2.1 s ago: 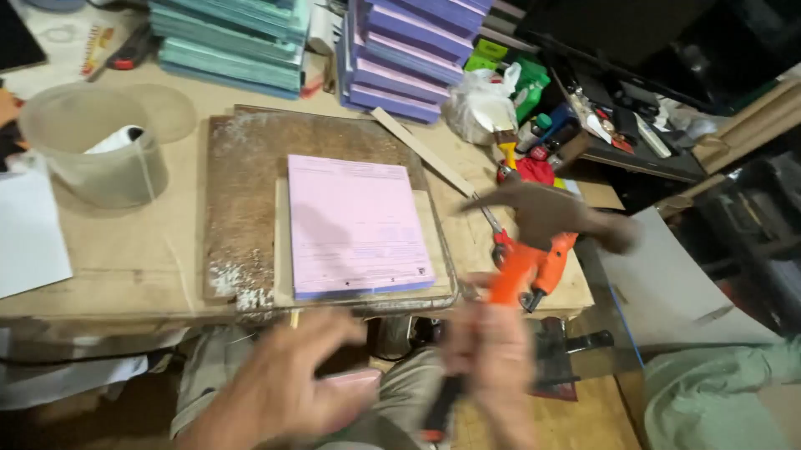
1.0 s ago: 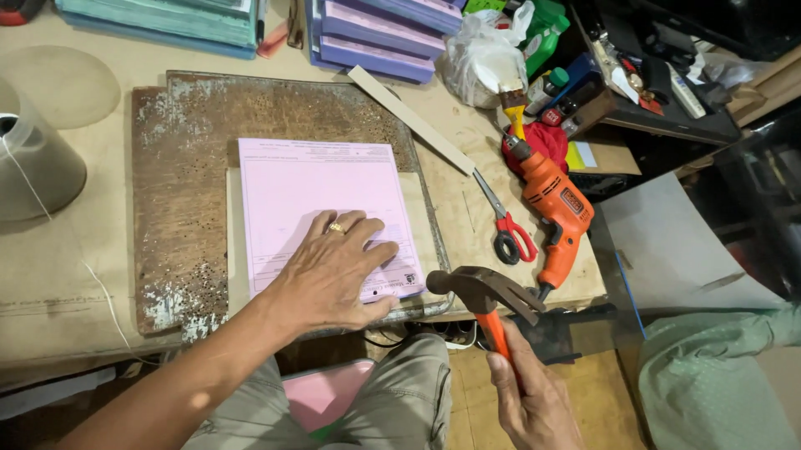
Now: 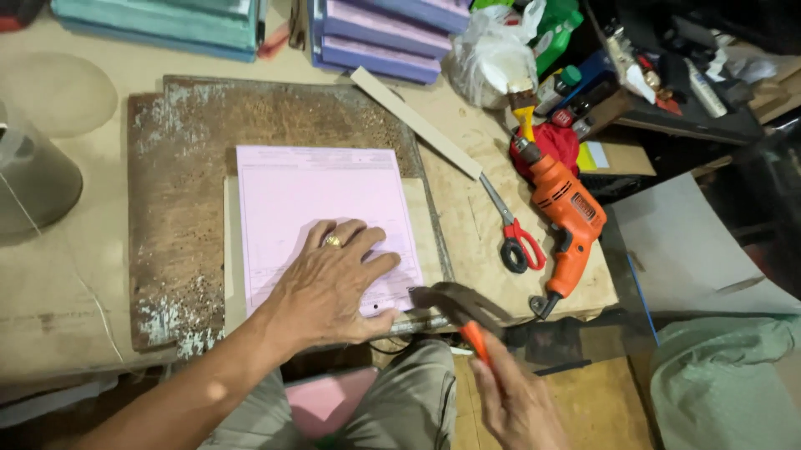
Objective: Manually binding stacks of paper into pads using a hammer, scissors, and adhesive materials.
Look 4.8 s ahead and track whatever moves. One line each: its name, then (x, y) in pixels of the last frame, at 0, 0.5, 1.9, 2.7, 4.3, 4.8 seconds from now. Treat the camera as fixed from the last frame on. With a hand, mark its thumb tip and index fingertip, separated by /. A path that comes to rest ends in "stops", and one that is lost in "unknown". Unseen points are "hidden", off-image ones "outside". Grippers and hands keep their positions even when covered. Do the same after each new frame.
claw hammer with orange and black handle: (477, 341) (455, 355) (343, 374) (377, 370) outside outside
left hand: (393, 317)/(390, 267) (347, 269)/(356, 235) (305, 253)/(323, 240) (312, 250)/(329, 239) (28, 325)/(17, 332) (113, 302)/(97, 303)
right hand: (478, 368)/(480, 329) (461, 377)/(465, 324) (375, 379)/(374, 332) (403, 370)/(407, 320) (412, 190)/(414, 190) (516, 120)/(532, 127)

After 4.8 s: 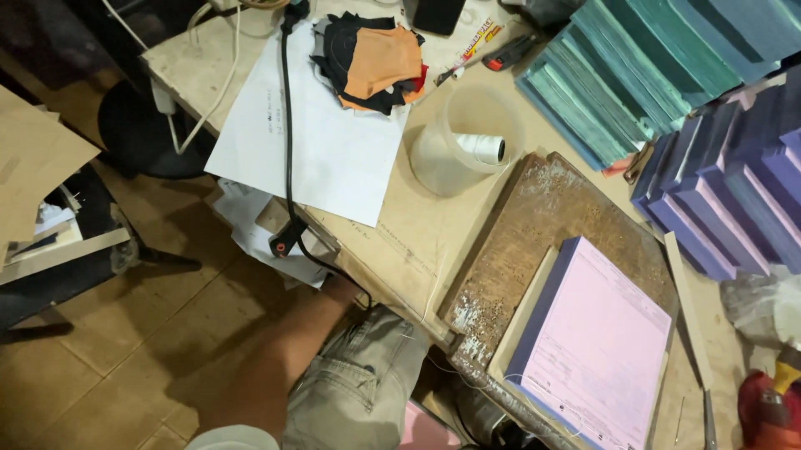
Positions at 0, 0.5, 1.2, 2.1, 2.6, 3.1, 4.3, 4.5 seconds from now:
short piece of white binding thread: (513, 376) (516, 392) (519, 416) (583, 432) (541, 425) (531, 431) (529, 406) (530, 405)
left hand: (359, 245)/(347, 236) (307, 258)/(312, 248) (503, 442)/(483, 366) outside (575, 419)/(539, 404) (589, 434)/(555, 404) (558, 370)/(537, 385) (557, 369)/(537, 386)

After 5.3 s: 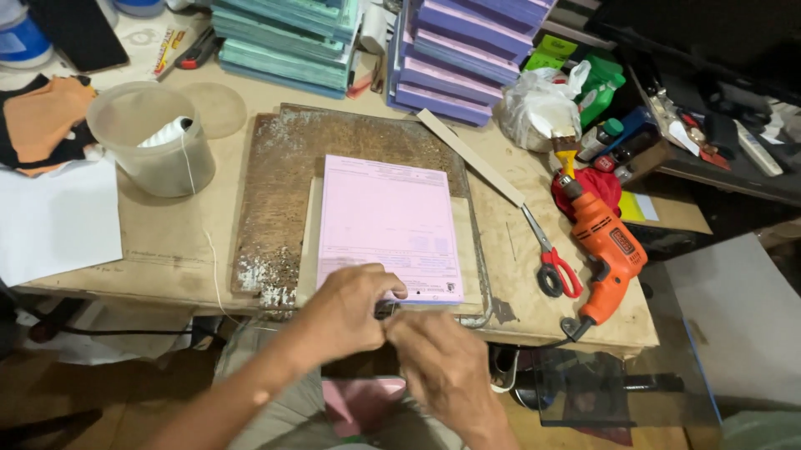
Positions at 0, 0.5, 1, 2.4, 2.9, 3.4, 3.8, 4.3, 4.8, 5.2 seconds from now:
short piece of white binding thread: (389, 309) (398, 308) (398, 321) hidden hidden hidden hidden (398, 294) (401, 303) (404, 310)
left hand: (388, 320)/(402, 300) (346, 320)/(340, 304) (320, 277)/(322, 302) (396, 306)/(383, 323) (405, 302)/(413, 303) (404, 255)/(376, 274) (378, 257)/(386, 252) (371, 246)/(370, 265) (391, 289)/(349, 295) (410, 272)/(386, 285)
right hand: (412, 333)/(396, 325) (436, 320)/(430, 322) (419, 355)/(408, 358) (416, 275)/(414, 268) (423, 296)/(419, 287) (457, 297)/(440, 305) (426, 297)/(424, 310) (405, 316)/(408, 342) (438, 308)/(419, 320) (432, 318)/(420, 325)

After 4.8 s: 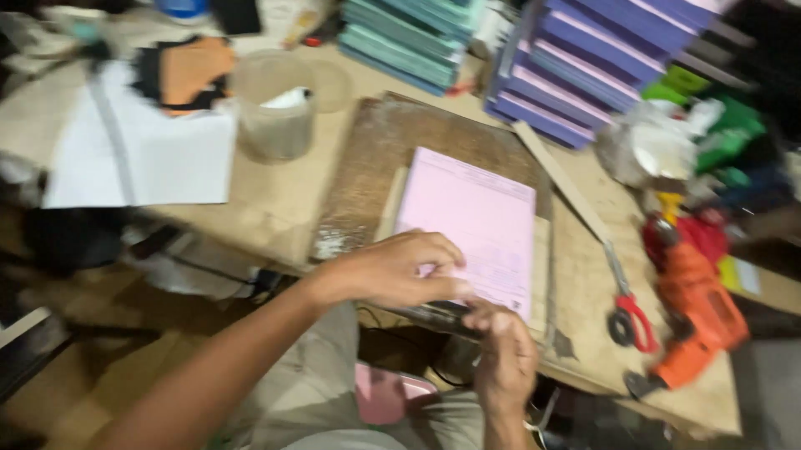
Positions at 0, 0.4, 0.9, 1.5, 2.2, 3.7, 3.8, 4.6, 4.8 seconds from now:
left hand: (466, 289)/(421, 284) (485, 277)/(457, 284) (467, 269)/(429, 274) (446, 266)/(426, 277) (470, 287)/(433, 275) (447, 261)/(420, 274) (455, 252)/(431, 268) (432, 247)/(422, 267) (431, 240)/(423, 264)
right hand: (504, 320)/(481, 328) (492, 330)/(477, 334) (471, 329)/(449, 349) (479, 301)/(476, 336) (485, 320)/(468, 336) (491, 357)/(469, 368) (481, 359)/(463, 373) (476, 312)/(467, 340) (474, 310)/(461, 332)

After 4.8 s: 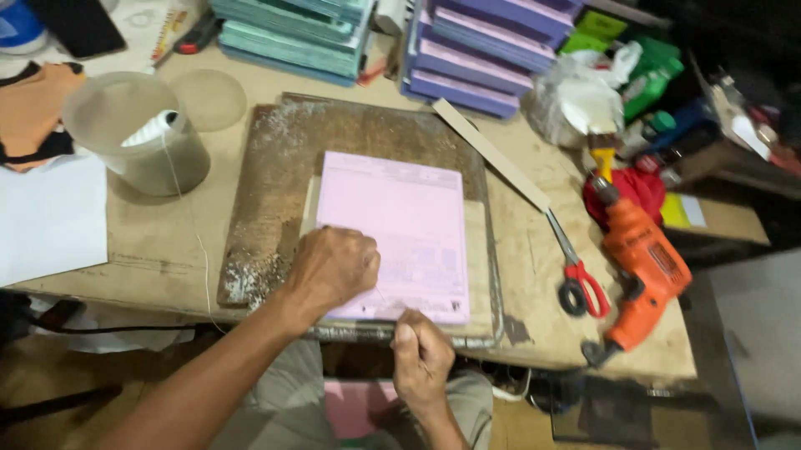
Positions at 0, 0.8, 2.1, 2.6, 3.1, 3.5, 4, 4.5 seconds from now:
scissors with red and black handles: (572, 260) (572, 260) hidden (417, 386) (419, 402) (399, 369) (462, 361) (524, 353)
short piece of white binding thread: (396, 304) (387, 338) (364, 334) (368, 339) (362, 347) (371, 343) (371, 339) (396, 436)
left hand: (359, 250)/(355, 278) (380, 359)/(384, 356) (351, 346)/(353, 356) (361, 354)/(362, 359) (366, 347)/(369, 359) (360, 359)/(359, 368) (356, 362)/(356, 370) (370, 429)/(364, 436)
right hand: (404, 326)/(398, 349) (372, 402)/(373, 405) unknown

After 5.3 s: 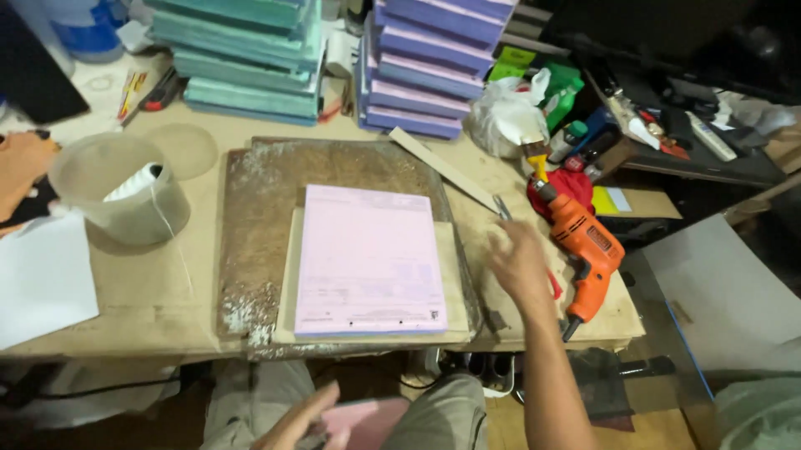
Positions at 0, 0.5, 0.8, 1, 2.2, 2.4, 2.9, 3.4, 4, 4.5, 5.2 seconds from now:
pad of pink printed forms: (369, 260) (378, 257) (383, 271) (397, 280) (410, 276) (392, 268) (375, 259) (373, 260) (374, 258) (376, 257) (383, 264)
left hand: (343, 443)/(339, 388) (367, 373)/(370, 341) (379, 387)/(368, 343) (385, 392)/(362, 347) (345, 334)/(313, 298) (333, 329)/(311, 298) (310, 338)/(282, 287) (327, 330)/(300, 283) (332, 339)/(317, 297) (352, 334)/(329, 290) (50, 91)/outside
right hand: (496, 241)/(495, 235) (411, 199)/(413, 191) (433, 221)/(437, 212) (456, 243)/(467, 238) (464, 322)/(491, 295) (444, 320)/(478, 284) (476, 301)/(467, 286) (445, 336)/(447, 306) (446, 338)/(446, 316) (463, 299)/(454, 295) (442, 211)/(444, 200)

